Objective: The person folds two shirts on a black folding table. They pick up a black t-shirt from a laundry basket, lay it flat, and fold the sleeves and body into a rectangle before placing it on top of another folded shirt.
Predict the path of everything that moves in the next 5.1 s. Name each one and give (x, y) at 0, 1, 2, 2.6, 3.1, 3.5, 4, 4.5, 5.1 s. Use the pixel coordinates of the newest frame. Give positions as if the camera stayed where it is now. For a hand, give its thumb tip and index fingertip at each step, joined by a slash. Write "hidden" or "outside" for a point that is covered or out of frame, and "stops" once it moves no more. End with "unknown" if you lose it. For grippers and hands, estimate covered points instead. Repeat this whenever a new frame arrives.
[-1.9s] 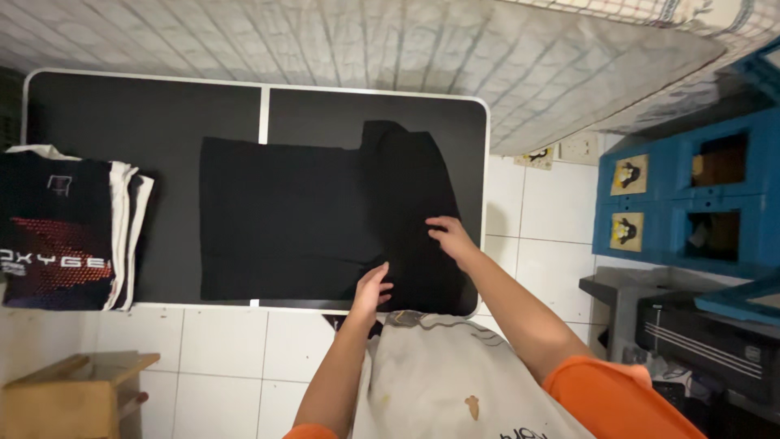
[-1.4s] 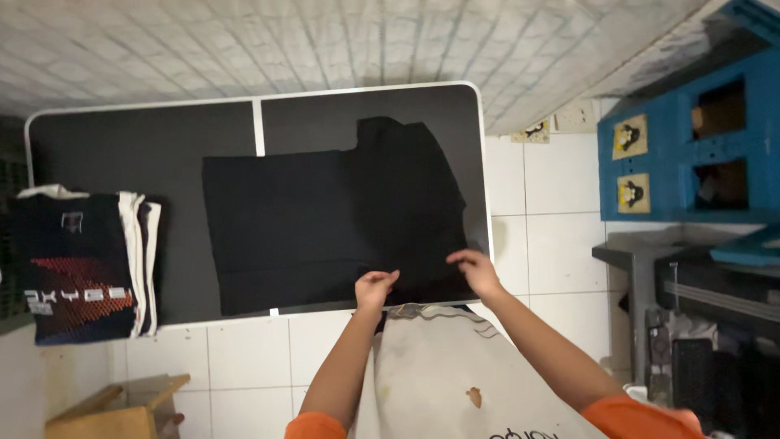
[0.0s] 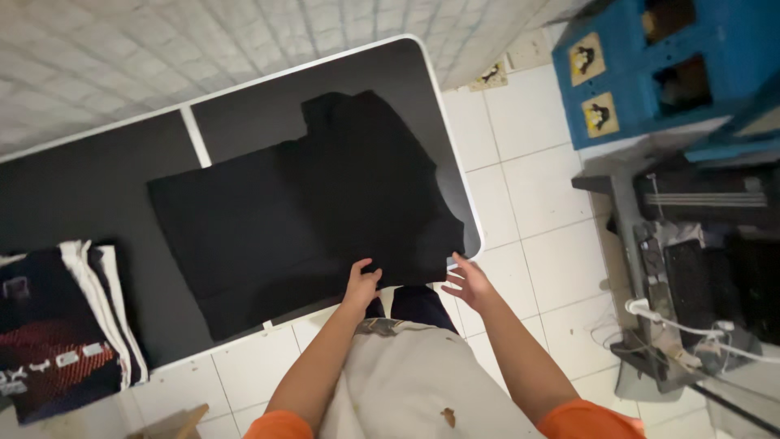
plain black t-shirt: (317, 219) (305, 224) (302, 213) (302, 223) (306, 233) (318, 240) (327, 241) (317, 214) (302, 189)
left hand: (382, 271)/(374, 260) (372, 255)/(367, 246) (381, 245)/(368, 236) (361, 275)/(372, 256) (267, 320)/(228, 306) (265, 351)/(244, 332) (241, 318)/(231, 311) (210, 215)/(196, 204) (193, 178)/(186, 149)
right hand: (457, 257)/(459, 261) (423, 268)/(415, 246) (425, 232)/(426, 210) (451, 257)/(430, 241) (432, 292)/(421, 255) (443, 300)/(442, 264) (471, 224)/(473, 224) (382, 104)/(376, 95) (350, 102)/(350, 92)

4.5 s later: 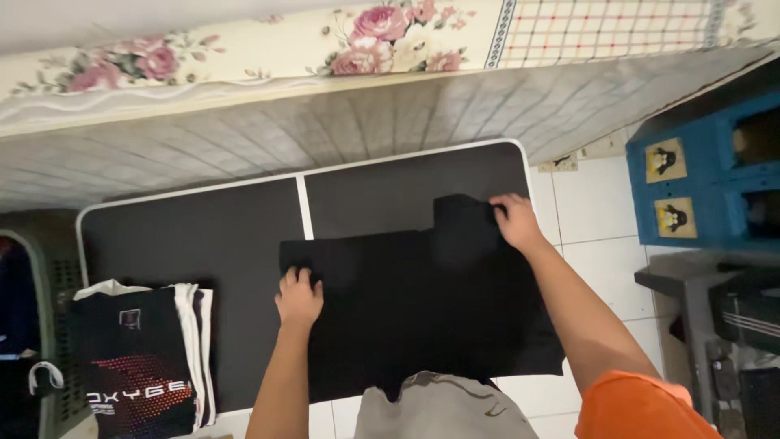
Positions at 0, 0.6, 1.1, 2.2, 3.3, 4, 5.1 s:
plain black t-shirt: (420, 302) (407, 274) (417, 296) (419, 357) (419, 325) (416, 334) (423, 353)
left hand: (321, 285)/(308, 272) (308, 247)/(307, 220) (302, 272)/(298, 264) (304, 369)/(307, 364) (286, 319)/(278, 321) (335, 349)/(309, 316) (384, 415)/(375, 399)
right hand: (498, 211)/(493, 202) (463, 201)/(464, 192) (497, 224)/(484, 218) (523, 388)/(510, 375) (533, 269)/(540, 274) (508, 335)/(513, 277) (520, 391)/(526, 378)

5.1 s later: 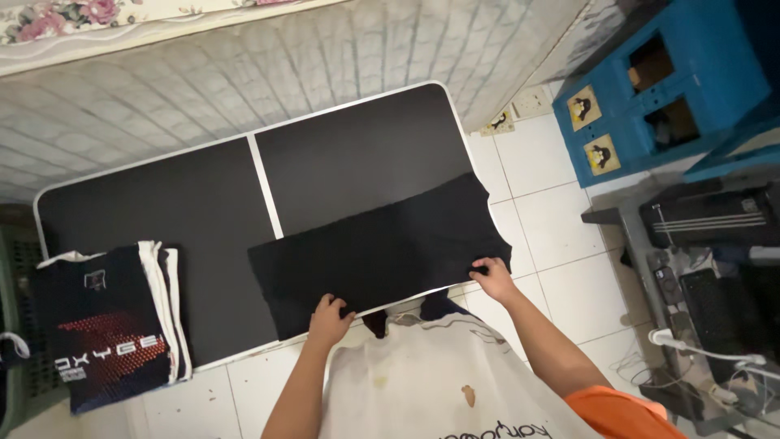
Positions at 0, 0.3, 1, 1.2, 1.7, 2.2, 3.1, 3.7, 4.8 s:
plain black t-shirt: (380, 256) (388, 255) (401, 254) (401, 252) (384, 242) (382, 233) (373, 229) (375, 234) (382, 234)
left hand: (353, 314)/(344, 304) (388, 296)/(377, 286) (446, 255)/(433, 256) (445, 253)/(438, 257) (403, 204)/(412, 210) (426, 224)/(421, 202) (403, 188)/(397, 176) (413, 220)/(424, 203) (419, 205)/(416, 196)
right hand: (470, 273)/(474, 263) (479, 274)/(478, 266) (499, 243)/(487, 243) (497, 230)/(485, 231) (482, 177)/(469, 182) (464, 217)/(447, 196) (443, 167)/(442, 148) (469, 205)/(462, 197) (490, 220)/(506, 212)

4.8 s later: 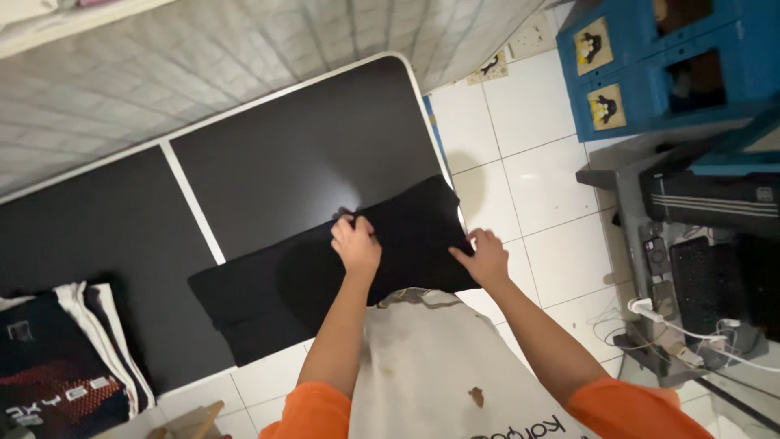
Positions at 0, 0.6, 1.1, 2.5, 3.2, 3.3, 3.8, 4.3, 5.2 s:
plain black t-shirt: (329, 274) (353, 275) (359, 290) (264, 308) (265, 307) (273, 297) (280, 286) (277, 306) outside
left hand: (373, 235)/(368, 227) (471, 222)/(449, 225) (448, 226)/(441, 225) (218, 319)/(203, 290) (219, 328)/(196, 308) (218, 329)/(201, 312) (268, 333)/(244, 323) (257, 361)/(264, 354) outside
right hand: (455, 251)/(474, 242) (464, 281)/(471, 269) (484, 299)/(490, 280) (227, 390)/(227, 370) (285, 351)/(260, 297) (287, 345)/(277, 291) (317, 321)/(335, 297) (318, 330)/(322, 319) outside

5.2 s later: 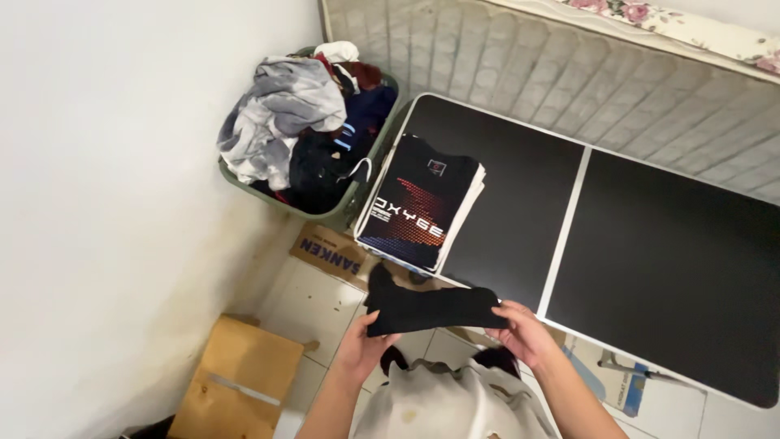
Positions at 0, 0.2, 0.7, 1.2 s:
plain black t-shirt: (429, 307) (393, 300) (395, 162) (397, 183)
left hand: (374, 314)/(391, 306) (335, 297)/(357, 284) (333, 174)/(359, 163) (344, 214)/(350, 218)
right hand: (497, 306)/(494, 304) (457, 305)/(472, 304) (448, 199)/(457, 200) (421, 238)/(420, 234)

